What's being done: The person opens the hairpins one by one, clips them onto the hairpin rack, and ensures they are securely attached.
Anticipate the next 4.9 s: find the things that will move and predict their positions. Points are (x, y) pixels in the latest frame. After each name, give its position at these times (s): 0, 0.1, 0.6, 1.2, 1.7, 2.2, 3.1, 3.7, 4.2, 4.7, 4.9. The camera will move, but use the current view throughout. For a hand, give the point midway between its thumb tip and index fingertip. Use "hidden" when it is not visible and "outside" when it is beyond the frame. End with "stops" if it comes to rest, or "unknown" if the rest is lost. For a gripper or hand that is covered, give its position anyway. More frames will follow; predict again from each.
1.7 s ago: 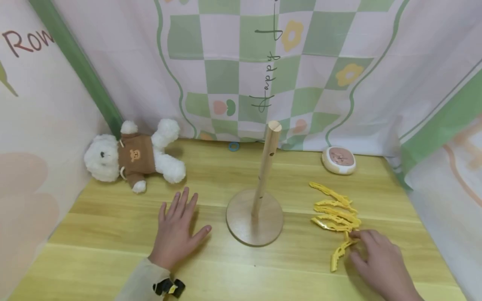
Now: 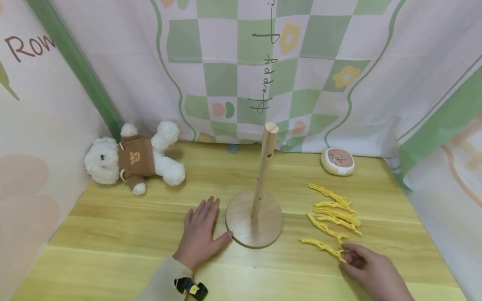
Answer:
yellow hair clip: (323, 247) (322, 246) (321, 248) (305, 237) (298, 232) (288, 227) (276, 221) (275, 220) (273, 220) stops
left hand: (235, 216) (238, 216) (248, 219) (249, 220) unknown
right hand: (351, 255) (349, 257) (348, 261) (331, 246) (323, 245) (313, 242) (298, 232) (298, 230) (296, 229) stops

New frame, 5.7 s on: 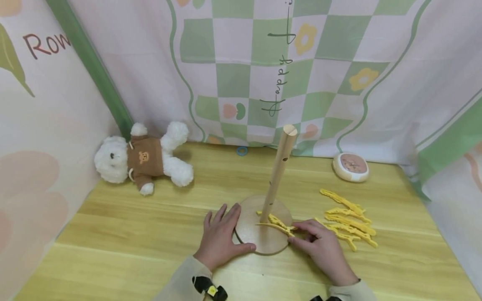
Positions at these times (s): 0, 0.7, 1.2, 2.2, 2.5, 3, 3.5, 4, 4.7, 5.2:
right hand: (299, 232) (299, 231) (296, 231) (295, 230) (295, 230) (293, 230) (291, 230) (291, 229) (290, 228) (292, 224)

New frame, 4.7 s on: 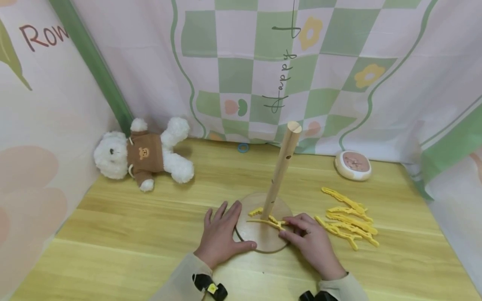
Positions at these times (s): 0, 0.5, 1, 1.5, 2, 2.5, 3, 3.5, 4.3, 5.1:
yellow hair clip: (335, 232) (335, 232) (335, 232) (335, 232) (335, 232) (335, 232) (335, 232) (327, 242) (329, 230) (316, 228)
right hand: (291, 226) (293, 223) (303, 228) (315, 233) (330, 240) (346, 241) (360, 241) (357, 245) (352, 244) (340, 241)

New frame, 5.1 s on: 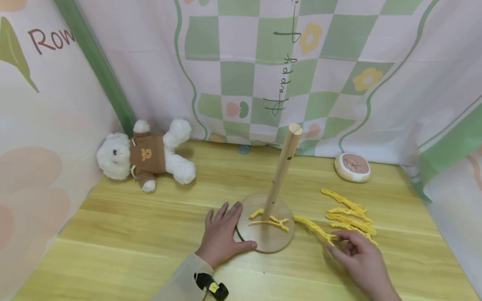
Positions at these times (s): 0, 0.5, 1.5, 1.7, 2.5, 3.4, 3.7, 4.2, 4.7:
yellow hair clip: (316, 228) (310, 225) (288, 224) (287, 223) (282, 221) (279, 220) stops
right hand: (339, 242) (333, 240) (312, 237) (311, 236) (306, 233) (301, 232) stops

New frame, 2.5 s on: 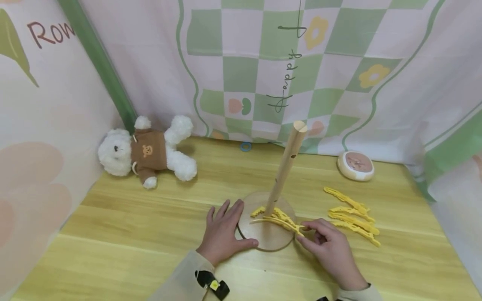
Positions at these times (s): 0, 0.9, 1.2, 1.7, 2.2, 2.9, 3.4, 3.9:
right hand: (308, 232) (304, 231) (304, 231) (303, 230) (303, 230) (301, 230) stops

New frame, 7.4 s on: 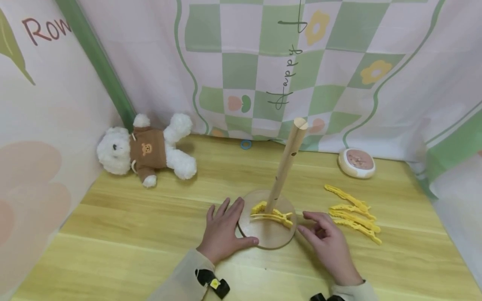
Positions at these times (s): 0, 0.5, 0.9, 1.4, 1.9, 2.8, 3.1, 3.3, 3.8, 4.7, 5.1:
yellow hair clip: (358, 227) (358, 227) (358, 227) (357, 229) (348, 229) (331, 226) (321, 224) (311, 222) (297, 220) (287, 216) (287, 215)
right hand: (310, 221) (350, 230) (390, 234) (381, 241) (372, 242) (354, 240) (343, 239) (335, 237) (322, 233) (311, 228) (310, 228)

